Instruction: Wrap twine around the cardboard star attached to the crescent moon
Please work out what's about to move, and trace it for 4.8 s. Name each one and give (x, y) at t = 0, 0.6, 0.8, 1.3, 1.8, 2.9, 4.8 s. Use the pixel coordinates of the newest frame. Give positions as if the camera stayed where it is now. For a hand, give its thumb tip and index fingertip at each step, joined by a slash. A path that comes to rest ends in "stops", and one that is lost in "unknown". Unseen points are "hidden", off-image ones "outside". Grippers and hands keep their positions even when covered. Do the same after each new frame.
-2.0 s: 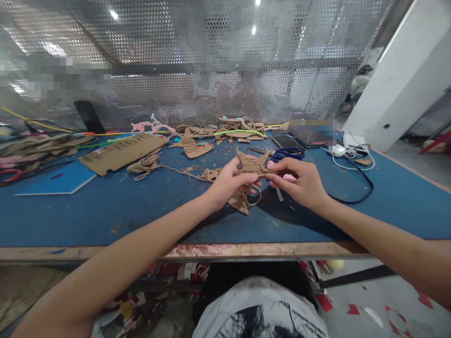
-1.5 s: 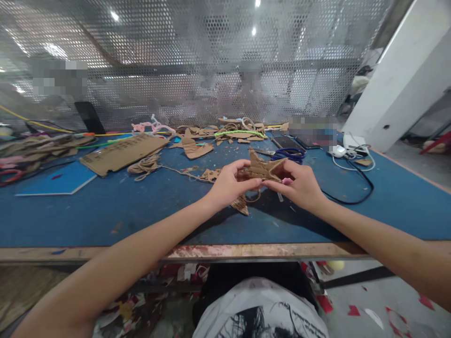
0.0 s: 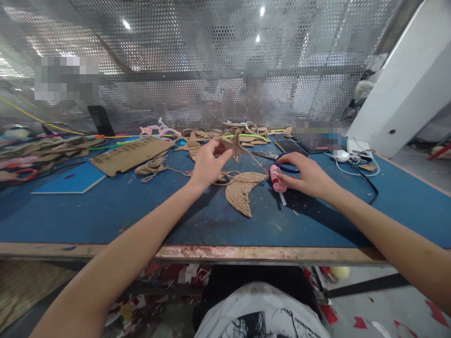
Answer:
twine-wrapped cardboard star: (235, 146) (222, 153) (230, 154) (221, 147) (234, 156) (251, 172) (251, 173)
pink hot glue gun: (280, 179) (280, 179) (280, 179) (280, 179) (284, 168) (286, 174) (290, 176)
left hand: (236, 154)/(232, 152) (225, 149)/(219, 150) (230, 154)/(226, 153) (228, 151)/(227, 150) (236, 157)/(233, 156) (252, 171)/(246, 165) (250, 171)/(246, 165)
right hand: (279, 176)/(276, 166) (247, 142)/(244, 141) (226, 139)/(223, 140) (286, 170)/(275, 160) (297, 177)/(292, 168) (284, 179)/(291, 179) (284, 179)/(297, 183)

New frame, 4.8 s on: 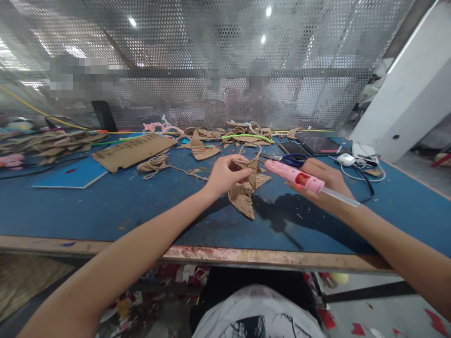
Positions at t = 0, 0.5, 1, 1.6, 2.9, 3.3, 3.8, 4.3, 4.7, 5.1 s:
twine-wrapped cardboard star: (254, 174) (252, 174) (252, 174) (267, 184) (269, 197) (245, 182) (245, 183) (251, 181) (256, 181) (261, 184)
pink hot glue gun: (297, 178) (295, 181) (293, 177) (285, 178) stops
left hand: (254, 171)/(249, 166) (252, 168)/(247, 163) (251, 165)/(245, 160) (271, 189)/(265, 174) (269, 183)/(271, 177) (264, 176)/(269, 180) (244, 163)/(244, 159) (261, 183)/(268, 173) (262, 186)/(257, 179) (270, 181)/(262, 172)
right hand: (288, 182)/(302, 186) (288, 183)/(302, 188) (290, 180)/(297, 184) (286, 176)/(280, 163) (278, 180)/(276, 183) (276, 182)/(272, 185) (278, 180)/(277, 185) (280, 178)/(277, 181) (281, 177)/(277, 180) (276, 174)/(271, 174)

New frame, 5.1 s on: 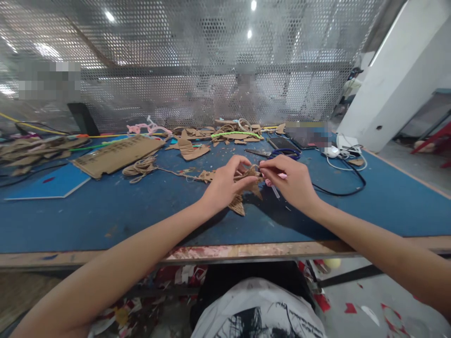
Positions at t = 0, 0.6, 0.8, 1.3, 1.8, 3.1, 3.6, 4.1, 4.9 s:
twine-wrapped cardboard star: (249, 181) (243, 183) (242, 185) (242, 186) (242, 186) (253, 183) (255, 191) (256, 196) (258, 195)
left hand: (258, 178)/(250, 169) (213, 146)/(215, 148) (211, 145)/(209, 147) (214, 153)/(216, 151) (222, 158)/(221, 154) (259, 188)/(254, 174) (251, 171)/(254, 166) (251, 183)/(250, 180) (251, 183)/(248, 180)
right hand: (263, 171)/(258, 171) (265, 172)/(261, 173) (265, 171)/(262, 173) (267, 171)/(264, 174) (267, 170)/(264, 173) (264, 176)/(259, 176) (263, 180)/(260, 181) (262, 184)/(259, 185) (260, 184)/(258, 180)

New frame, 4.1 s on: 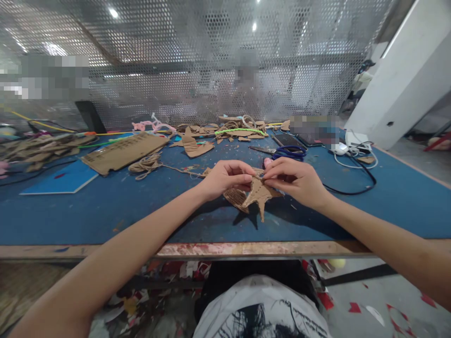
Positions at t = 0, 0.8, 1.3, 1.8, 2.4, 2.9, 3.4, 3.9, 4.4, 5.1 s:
twine-wrapped cardboard star: (260, 193) (262, 192) (268, 185) (268, 192) (267, 193) (267, 193) stops
left hand: (256, 180)/(254, 176) (256, 180)/(252, 177) (235, 146)/(252, 153) (191, 180)/(230, 195) (198, 188)/(229, 202) (244, 164)/(252, 158) (234, 155)/(235, 159) (232, 159)/(234, 153) (233, 160)/(235, 154) (238, 157)/(240, 158)
right hand: (266, 181)/(264, 182) (264, 181)/(263, 177) (269, 174)/(270, 174) (269, 181)/(270, 180) stops

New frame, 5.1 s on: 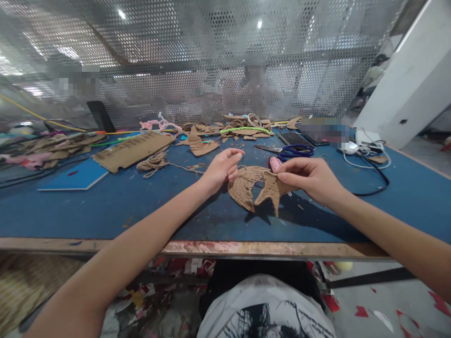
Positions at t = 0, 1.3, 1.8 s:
twine-wrapped cardboard star: (273, 189) (274, 198) (276, 200)
left hand: (244, 156)/(246, 157) (267, 184)/(264, 182) (269, 184)/(269, 183)
right hand: (276, 178)/(278, 177) (274, 185)/(275, 186) (274, 187)/(274, 189)

